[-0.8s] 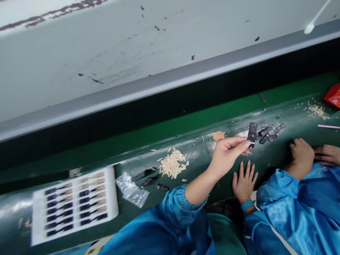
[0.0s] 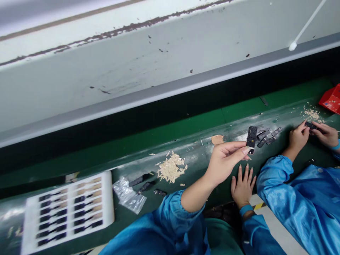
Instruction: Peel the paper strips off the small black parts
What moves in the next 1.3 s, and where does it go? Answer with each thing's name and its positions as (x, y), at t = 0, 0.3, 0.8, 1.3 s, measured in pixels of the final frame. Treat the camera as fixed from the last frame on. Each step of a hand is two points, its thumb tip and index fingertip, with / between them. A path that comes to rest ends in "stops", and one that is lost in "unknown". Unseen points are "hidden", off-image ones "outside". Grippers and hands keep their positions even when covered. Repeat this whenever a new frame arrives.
small flat black plastic part: (251, 138) (252, 139) (249, 139) (262, 149)
left hand: (252, 150)/(249, 146) (252, 148)/(251, 145) (246, 146)/(246, 144) (257, 154)/(255, 151)

